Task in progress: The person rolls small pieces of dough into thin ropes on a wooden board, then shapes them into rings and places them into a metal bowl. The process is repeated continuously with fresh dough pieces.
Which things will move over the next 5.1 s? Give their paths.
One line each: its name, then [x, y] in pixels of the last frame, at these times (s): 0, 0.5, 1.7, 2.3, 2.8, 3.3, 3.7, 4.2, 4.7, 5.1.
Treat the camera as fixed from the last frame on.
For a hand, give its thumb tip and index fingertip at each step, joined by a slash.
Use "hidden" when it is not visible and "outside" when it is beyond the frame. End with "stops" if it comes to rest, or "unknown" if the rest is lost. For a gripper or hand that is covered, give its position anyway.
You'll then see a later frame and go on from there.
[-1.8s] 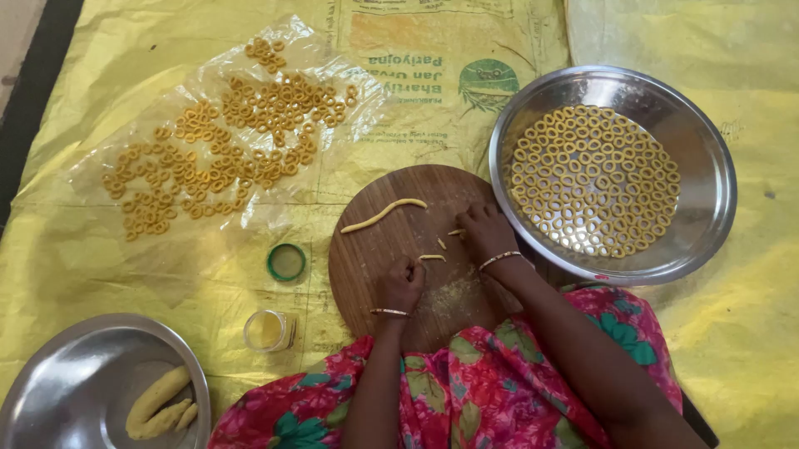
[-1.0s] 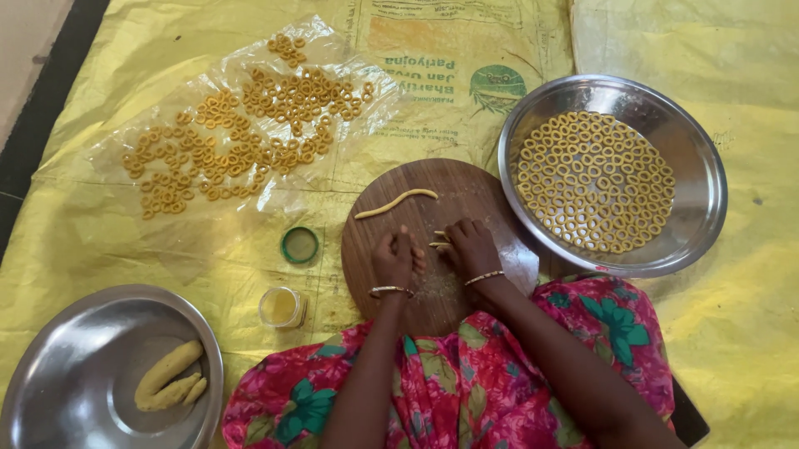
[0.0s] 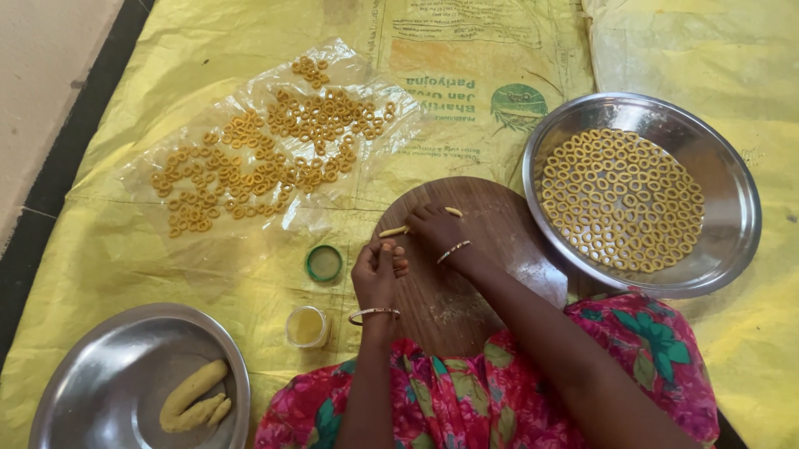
long yellow dough rope: [421, 220] [476, 219] hidden hidden [456, 247] [464, 256] [470, 263] [472, 252] [473, 241] [479, 248]
left hand: [386, 243]/[393, 244] [391, 241]/[399, 240] [408, 240]/[415, 240] [416, 236]/[422, 236] [417, 237]/[422, 237] [423, 239]/[430, 238] [422, 232]/[429, 233] [425, 235]/[430, 234] [411, 238]/[417, 238] [421, 240]/[427, 240]
right hand: [412, 230]/[408, 223] [481, 216]/[480, 204] [439, 200]/[452, 169] [434, 202]/[446, 171] [466, 236]/[463, 227] [427, 214]/[429, 182] [466, 310]/[464, 272] [432, 223]/[432, 189] [478, 241]/[474, 232] [444, 224]/[454, 189]

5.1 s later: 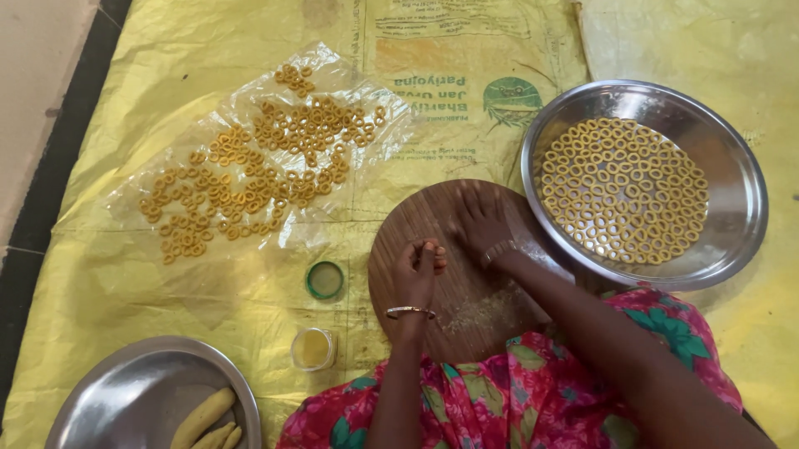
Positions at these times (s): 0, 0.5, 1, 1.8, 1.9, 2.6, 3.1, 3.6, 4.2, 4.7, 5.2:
long yellow dough rope: [490, 248] [500, 259] [479, 249] hidden hidden hidden hidden hidden [490, 269] [484, 262] [479, 255]
left hand: [429, 242]/[435, 242] [433, 238]/[440, 239] [427, 240]/[432, 240] [429, 238]/[436, 238] [428, 238]/[435, 237] [425, 241]/[432, 241] [429, 330]/[390, 273] [421, 312]/[389, 275] [417, 299]/[384, 270] stops
right hand: [450, 224]/[458, 187] [479, 309]/[481, 266] [441, 276]/[449, 238] [460, 226]/[472, 187] [451, 206]/[467, 170] [439, 202]/[448, 170] [481, 256]/[478, 245] [459, 256]/[465, 220] [483, 311]/[485, 271] [443, 262]/[449, 226] [483, 254]/[481, 241]

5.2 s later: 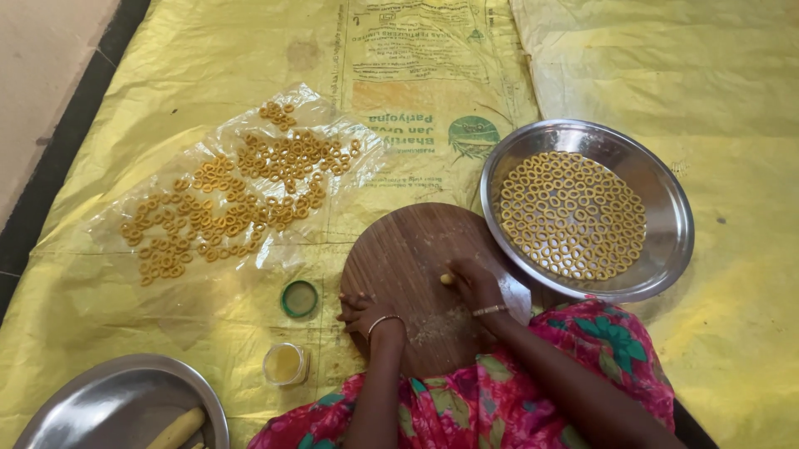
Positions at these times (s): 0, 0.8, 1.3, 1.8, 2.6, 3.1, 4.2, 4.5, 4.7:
long yellow dough rope: [447, 278] [453, 297] [449, 286] [445, 275] [432, 280] hidden [437, 289] [432, 281] [428, 275]
right hand: [451, 277]/[449, 265] [453, 333]/[452, 293] [404, 258]/[415, 223] [456, 275]/[449, 263] [426, 307]/[432, 266] [395, 248]/[401, 213] [437, 332]/[438, 285] [397, 245]/[406, 209] [427, 296]/[431, 253]

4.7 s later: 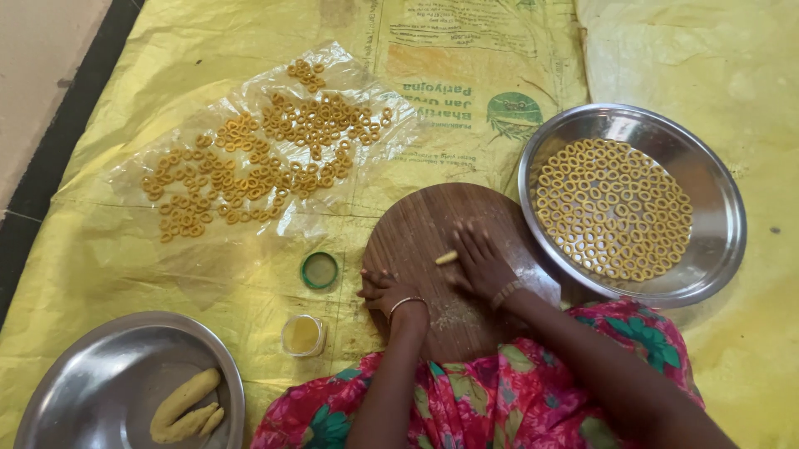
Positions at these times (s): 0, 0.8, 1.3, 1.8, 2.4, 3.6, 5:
long yellow dough rope: [452, 256] [461, 274] [458, 243] [445, 249] [444, 270] [437, 234] [448, 243]
left hand: [407, 298]/[382, 270] [408, 297]/[381, 269] [405, 291]/[381, 269] [407, 290]/[383, 268] [413, 307]/[382, 258] [413, 313]/[394, 286] [412, 306]/[397, 273]
right hand: [449, 277]/[457, 233] [449, 321]/[442, 284] [410, 255]/[404, 224] [409, 262]/[399, 232] [456, 289]/[451, 260] [441, 227]/[453, 191] [421, 258]/[420, 223]

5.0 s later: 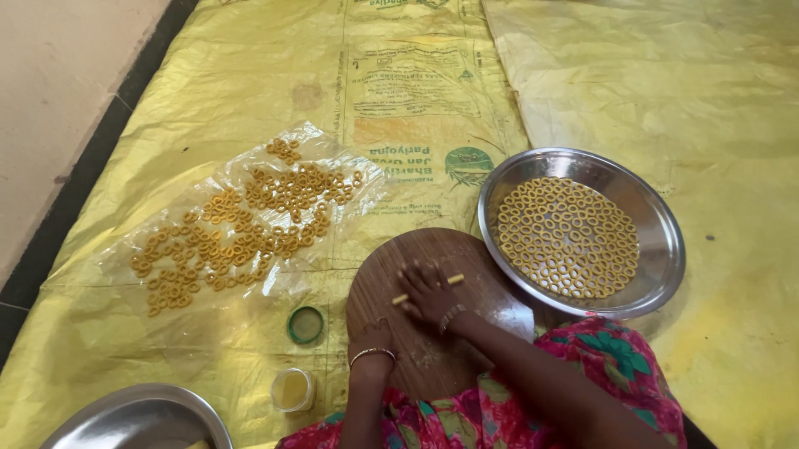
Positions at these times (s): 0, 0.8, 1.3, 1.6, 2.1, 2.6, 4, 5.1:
long yellow dough rope: [428, 289] [417, 274] [460, 278] [462, 278] [447, 285] [440, 278] [446, 295] [435, 285]
left hand: [399, 355]/[381, 323] [395, 351]/[379, 317] [399, 349]/[383, 314] [400, 351]/[383, 316] [402, 351]/[381, 319] [401, 345]/[386, 317] [413, 312]/[413, 304] [433, 329]/[395, 290]
right hand: [404, 306]/[399, 272] [428, 290]/[420, 273] [481, 294]/[482, 269] [452, 288]/[444, 276] [439, 315]/[436, 287] [413, 314]/[414, 280] [475, 290]/[474, 282] [478, 322]/[476, 298]

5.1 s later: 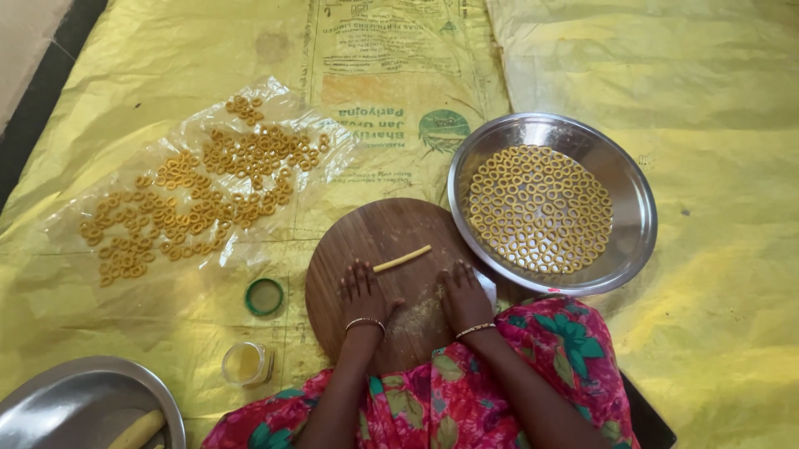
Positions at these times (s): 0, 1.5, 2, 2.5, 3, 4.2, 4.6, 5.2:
left hand: [402, 302]/[364, 263] [409, 324]/[351, 281] [413, 323]/[353, 280] stops
right hand: [446, 296]/[445, 272] [448, 262]/[450, 282] [434, 270]/[431, 276] [434, 260]/[437, 276] [433, 260]/[430, 263] [446, 252]/[446, 262] [432, 261]/[435, 256] [433, 259]/[427, 251]

